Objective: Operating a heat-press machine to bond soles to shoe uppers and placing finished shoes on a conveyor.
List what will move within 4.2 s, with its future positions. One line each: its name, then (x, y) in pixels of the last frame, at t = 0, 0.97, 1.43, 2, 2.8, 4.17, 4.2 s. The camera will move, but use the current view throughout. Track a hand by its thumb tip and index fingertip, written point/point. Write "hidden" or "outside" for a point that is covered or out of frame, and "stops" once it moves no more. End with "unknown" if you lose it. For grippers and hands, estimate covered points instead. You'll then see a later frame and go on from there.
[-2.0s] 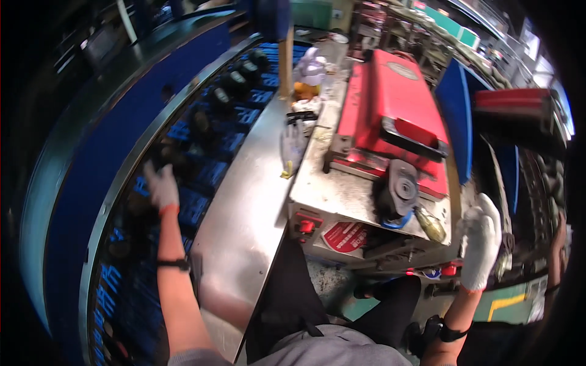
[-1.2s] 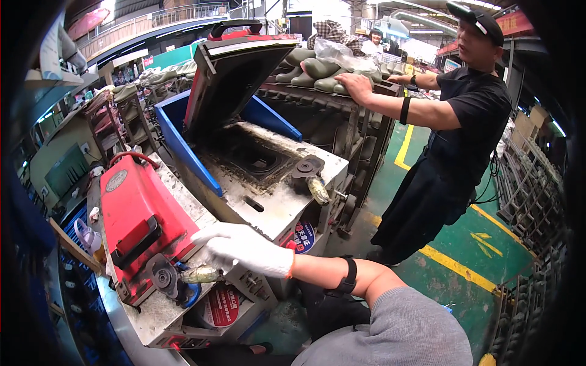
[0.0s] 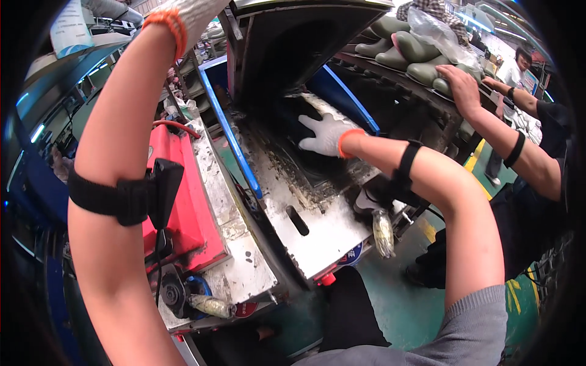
red press lid with black handle: (293, 41) (315, 101) (303, 116) stops
locking cam lever with taped handle: (378, 212) (378, 203) (378, 199) (389, 192) stops
left hand: outside (304, 133)/(288, 92) (299, 183)/(285, 147) (297, 184)/(283, 149) (159, 248)/(152, 238) (176, 242)/(168, 236) (176, 242)/(168, 236)
right hand: (302, 146)/(303, 118) (370, 226)/(367, 191) (378, 229)/(376, 210) unknown

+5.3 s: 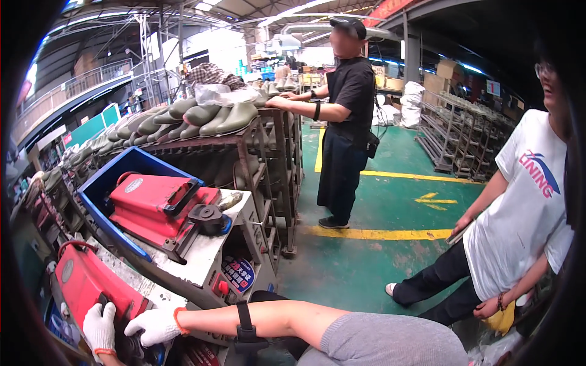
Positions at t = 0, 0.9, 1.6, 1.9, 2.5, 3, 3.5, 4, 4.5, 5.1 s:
red press lid with black handle: (90, 285) (87, 295) (83, 293) (75, 279) (44, 254) stops
locking cam lever with taped handle: (137, 346) (138, 349) (140, 358) (139, 363) stops
left hand: (108, 307)/(104, 317) (115, 305)/(113, 311) (105, 308)/(97, 303) (63, 274)/(53, 258) unknown
right hand: (149, 342)/(129, 333) outside/(141, 350) outside (135, 318)/(132, 315) (90, 310)/(87, 289) outside/(99, 359) (110, 259)/(110, 243) (120, 273)/(119, 259) (130, 334)/(118, 326) (89, 329)/(98, 332)

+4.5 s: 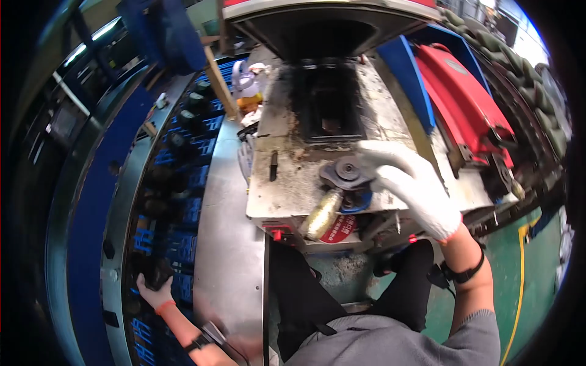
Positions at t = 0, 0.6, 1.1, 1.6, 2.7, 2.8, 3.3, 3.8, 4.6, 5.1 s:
red press lid with black handle: (330, 20) (330, 20) (346, 9) (346, 21) (336, 83) (336, 82) (330, 82) stops
red press lid with black handle: (465, 99) (465, 99) (465, 99) (465, 99) (465, 99) (465, 99) (465, 99) (466, 93) (481, 47) (466, 40)
locking cam lever with taped handle: (337, 188) (337, 188) (337, 188) (337, 188) (365, 182) stops
black slip-on shoe on a green last: hidden hidden hidden hidden hidden hidden hidden hidden (480, 119) (439, 147)
black slip-on shoe on a green last: (153, 270) (328, 135) (330, 95) (327, 101) hidden hidden hidden hidden hidden hidden
left hand: (138, 276)/(143, 267) (263, 152)/(288, 128) outside outside (345, 130)/(334, 130) (349, 127)/(335, 129) (473, 162)/(472, 128) (468, 154)/(483, 125) (509, 50)/(504, 9) (435, 201)/(428, 151)
right hand: (379, 173)/(363, 147) (342, 117)/(319, 121) (317, 93)/(336, 75) (315, 99)/(336, 80) (412, 200)/(387, 189) (434, 202)/(426, 184) (510, 178)/(509, 174) (511, 186)/(508, 181) (494, 103)/(484, 114) (476, 209)/(448, 152)

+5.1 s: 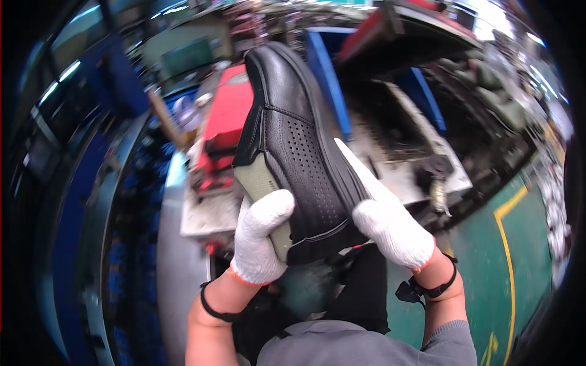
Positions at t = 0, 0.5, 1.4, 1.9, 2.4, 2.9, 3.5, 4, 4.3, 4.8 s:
red press lid with black handle: (407, 37) (407, 37) (407, 37) (407, 37) (407, 37) (407, 37) (407, 37) (405, 39) (405, 42) (417, 69)
black slip-on shoe on a green last: (293, 156) (132, 247) (124, 246) (124, 246) (124, 246) hidden hidden hidden hidden hidden
black slip-on shoe on a green last: hidden hidden (117, 306) (117, 306) (127, 298) (136, 263) (398, 123) (386, 103) (385, 106) hidden
left hand: (282, 205)/(298, 160) (131, 247)/(132, 244) (127, 253)/(121, 265) (123, 248)/(107, 256) (108, 292)/(116, 297) (130, 294)/(137, 263) (363, 71)/(321, 47) (409, 0)/outside (406, 3)/(401, 7) (410, 66)/(397, 52)
right hand: (343, 208)/(332, 156) (421, 159)/(409, 134) (436, 155)/(427, 139) (444, 164)/(437, 145) (397, 174)/(389, 153) (289, 222)/(277, 184) (413, 113)/(403, 93) (382, 113)/(390, 95) (382, 120)/(387, 98) (428, 154)/(428, 133)

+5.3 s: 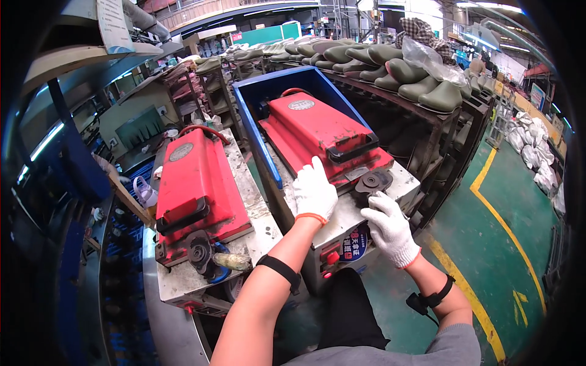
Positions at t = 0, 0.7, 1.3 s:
left hand: (324, 184)/(310, 157) (330, 193)/(316, 162) (208, 220)/(198, 226)
right hand: (373, 226)/(366, 212) (371, 200)/(363, 189) (220, 265)/(212, 245)

